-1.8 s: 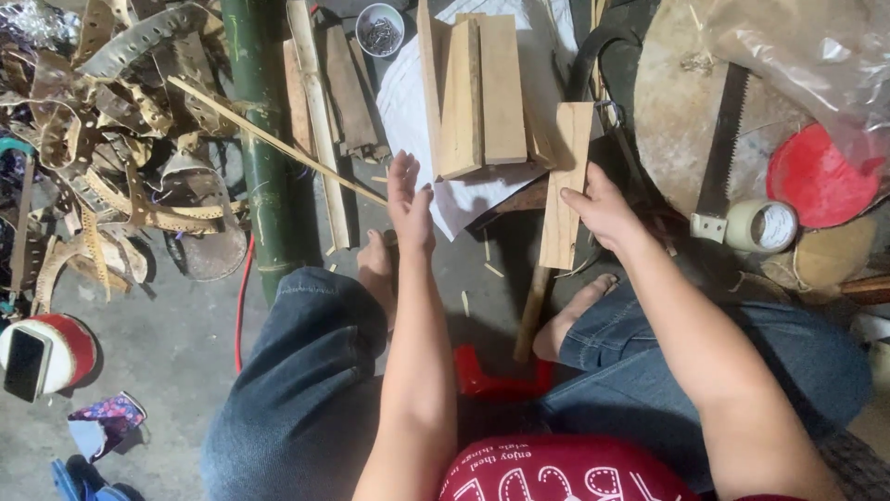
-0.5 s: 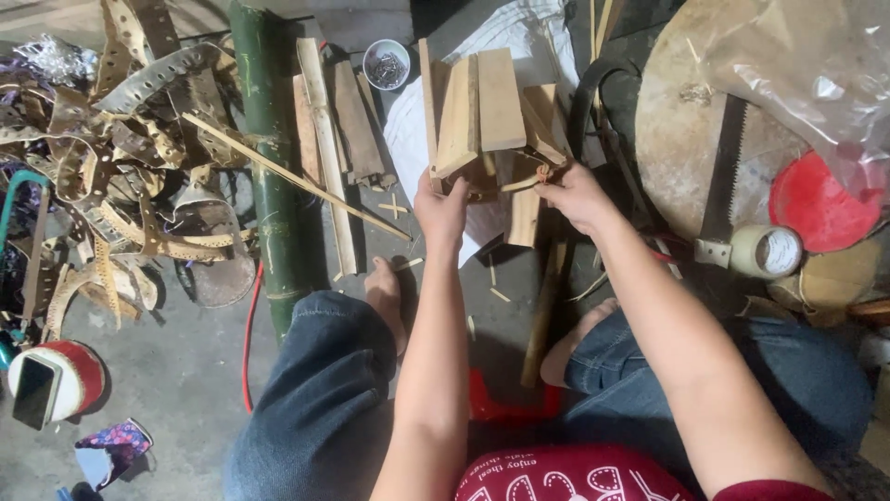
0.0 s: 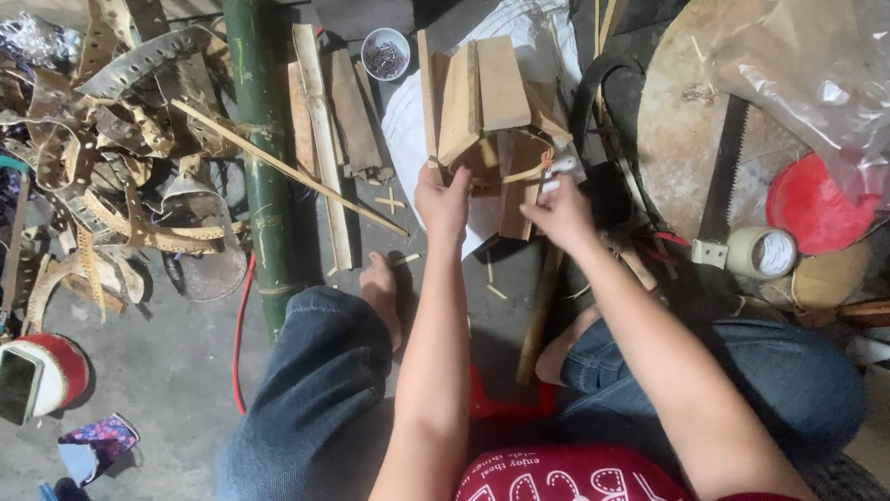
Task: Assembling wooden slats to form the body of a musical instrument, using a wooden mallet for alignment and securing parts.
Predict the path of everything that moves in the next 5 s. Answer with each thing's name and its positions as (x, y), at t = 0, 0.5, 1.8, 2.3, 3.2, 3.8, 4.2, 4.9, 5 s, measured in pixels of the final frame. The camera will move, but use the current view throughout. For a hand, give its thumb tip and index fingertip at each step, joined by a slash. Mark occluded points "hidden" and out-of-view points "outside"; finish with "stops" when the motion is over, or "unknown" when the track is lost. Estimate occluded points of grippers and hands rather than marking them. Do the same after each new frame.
left hand: (466, 171)/(441, 158) (467, 167)/(442, 157) (472, 177)/(445, 166) (473, 182)/(446, 168) (481, 183)/(444, 169) (480, 185)/(450, 169) (489, 191)/(452, 168) (473, 212)/(443, 177) (470, 214)/(442, 178)
right hand: (522, 211)/(548, 186) (518, 218)/(543, 185) (528, 179)/(535, 165) (529, 173)/(533, 163) (519, 197)/(542, 184) (553, 165)/(555, 165) (555, 166)/(558, 170) (561, 172)/(564, 176) (562, 171)/(566, 176)

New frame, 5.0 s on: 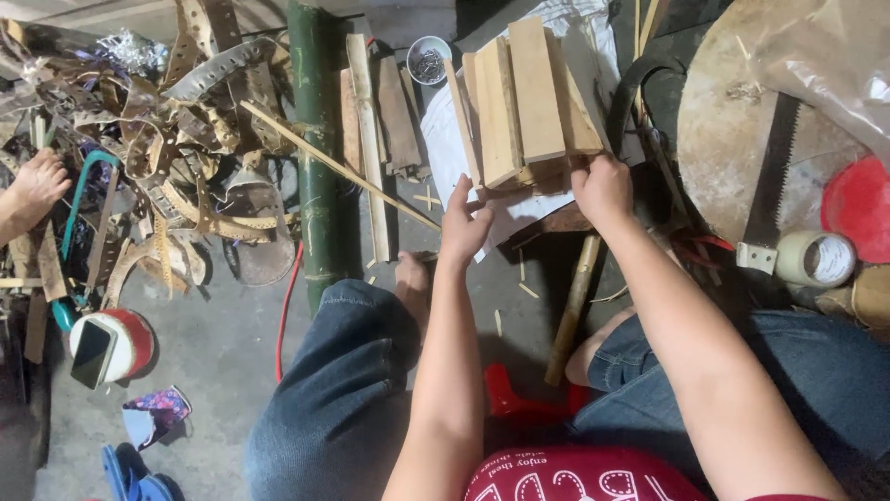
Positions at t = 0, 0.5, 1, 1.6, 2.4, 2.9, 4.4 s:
left hand: (489, 212)/(463, 177) (421, 192)/(417, 176) (415, 188)/(415, 179) (480, 214)/(475, 208) (549, 223)/(553, 215) (542, 223)/(542, 221) (547, 204)/(541, 210)

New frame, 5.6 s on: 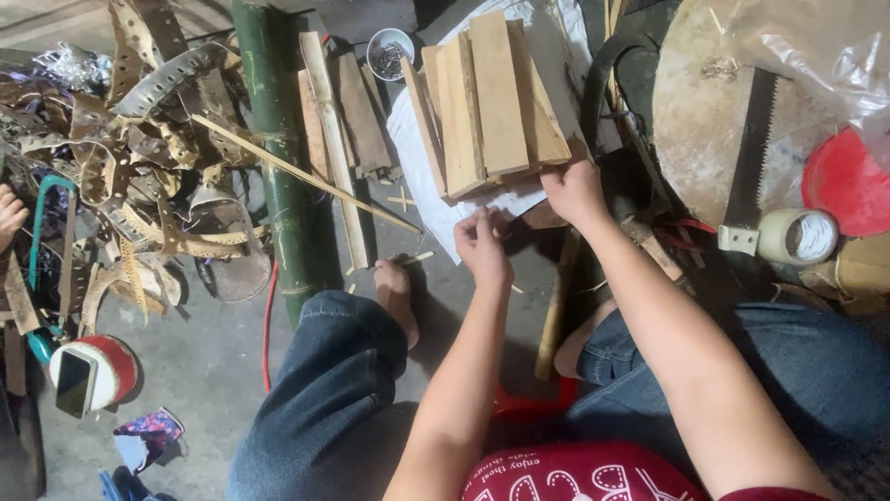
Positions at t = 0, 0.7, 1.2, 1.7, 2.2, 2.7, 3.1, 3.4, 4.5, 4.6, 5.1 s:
left hand: (482, 211)/(480, 217) (448, 214)/(444, 219) (446, 199)/(443, 204) (430, 194)/(425, 195) (425, 144)/(426, 151) (432, 145)/(431, 153) (436, 144)/(435, 151) (437, 147)/(437, 152) (440, 141)/(440, 150) (440, 144)/(438, 153) (513, 231)/(512, 228)
right hand: (548, 167)/(556, 153) (542, 172)/(552, 158) (538, 180)/(549, 160) (539, 180)/(540, 168) (548, 184)/(546, 149) (553, 110)/(554, 113) (545, 114)/(543, 111) (553, 132)/(547, 121) (549, 182)/(547, 165) (548, 182)/(547, 164) (547, 179)/(543, 157)

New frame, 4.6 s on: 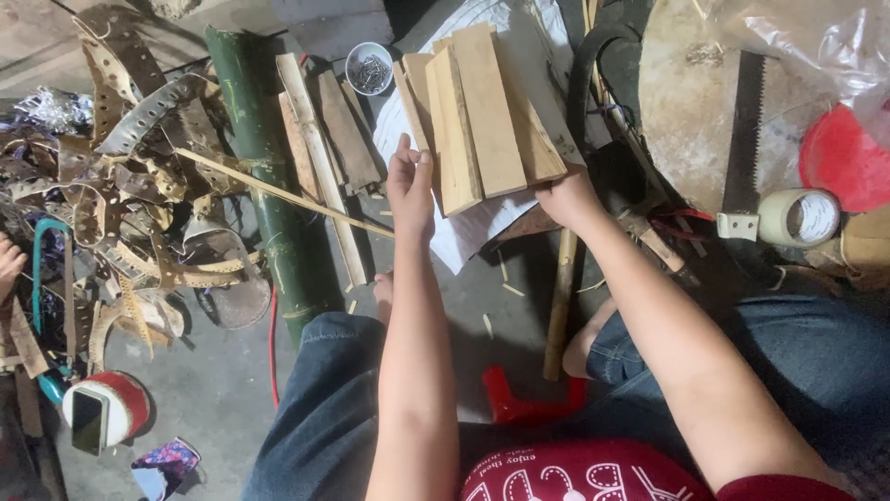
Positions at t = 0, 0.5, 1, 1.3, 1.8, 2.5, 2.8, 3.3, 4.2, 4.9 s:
wooden-handled hammer: (654, 244) (654, 244) (654, 244) (654, 244) (654, 244) (654, 244) (654, 244) (647, 228) (582, 240) (532, 226)
left hand: (425, 154)/(423, 163) (506, 236)/(504, 233) (500, 198)/(503, 205) (504, 197)/(504, 202) (507, 194)/(504, 210) (512, 199)/(507, 203) (514, 199)/(511, 200) stops
right hand: (539, 181)/(537, 162) (537, 178)/(533, 156) (535, 180)/(532, 159) (535, 178)/(531, 159) (535, 178)/(531, 156) (536, 181)/(533, 158) (610, 166)/(605, 141) (650, 249)/(662, 237) (603, 254)/(604, 246) (559, 243)/(565, 224)

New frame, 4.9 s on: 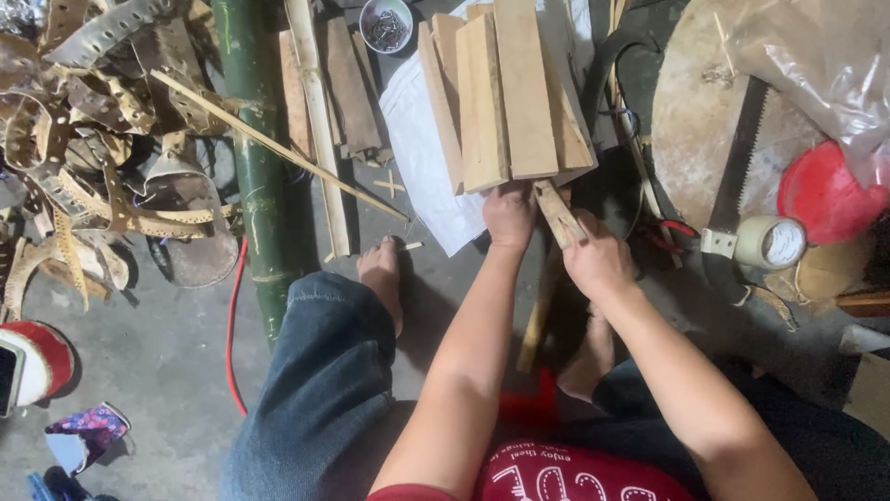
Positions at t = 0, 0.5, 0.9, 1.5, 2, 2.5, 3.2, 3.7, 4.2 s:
right hand: (567, 238)/(576, 220) (573, 236)/(583, 222) (570, 231)/(582, 222) (569, 231)/(584, 221) (564, 228)/(580, 219) (574, 235)/(585, 228) (571, 232)/(585, 245) (567, 228)/(581, 245) (573, 226)/(586, 222)

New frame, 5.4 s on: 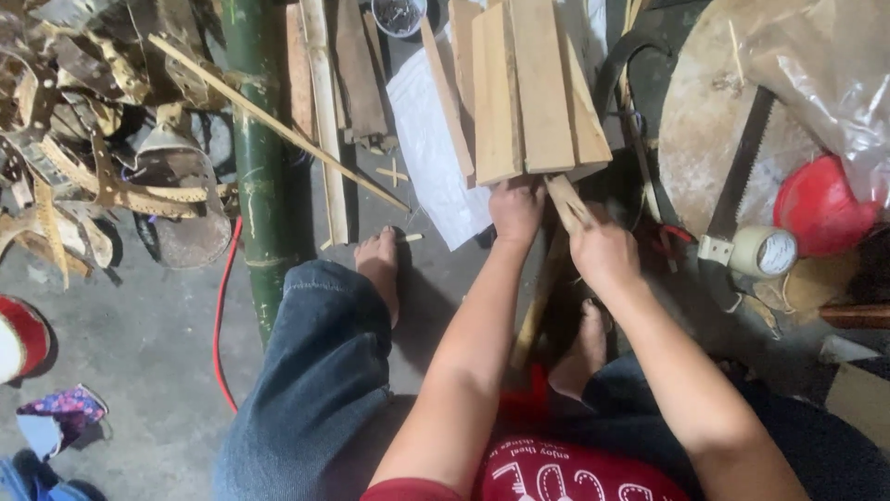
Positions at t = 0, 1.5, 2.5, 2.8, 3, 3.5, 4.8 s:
wooden-handled hammer: (570, 205) (574, 203) (575, 202) (588, 203) (582, 206) (580, 206) (581, 213)
left hand: (539, 185)/(531, 188) (540, 188)/(533, 188) (489, 168)/(466, 140) (492, 169)/(468, 142) (495, 176)/(459, 154) (541, 191)/(537, 192) (535, 184)/(531, 194)
right hand: (578, 228)/(590, 243) (580, 226)/(593, 236) (576, 227)/(588, 234) (578, 219)/(591, 226) (578, 225)/(592, 234) (575, 220)/(592, 215) (567, 217)/(586, 219)

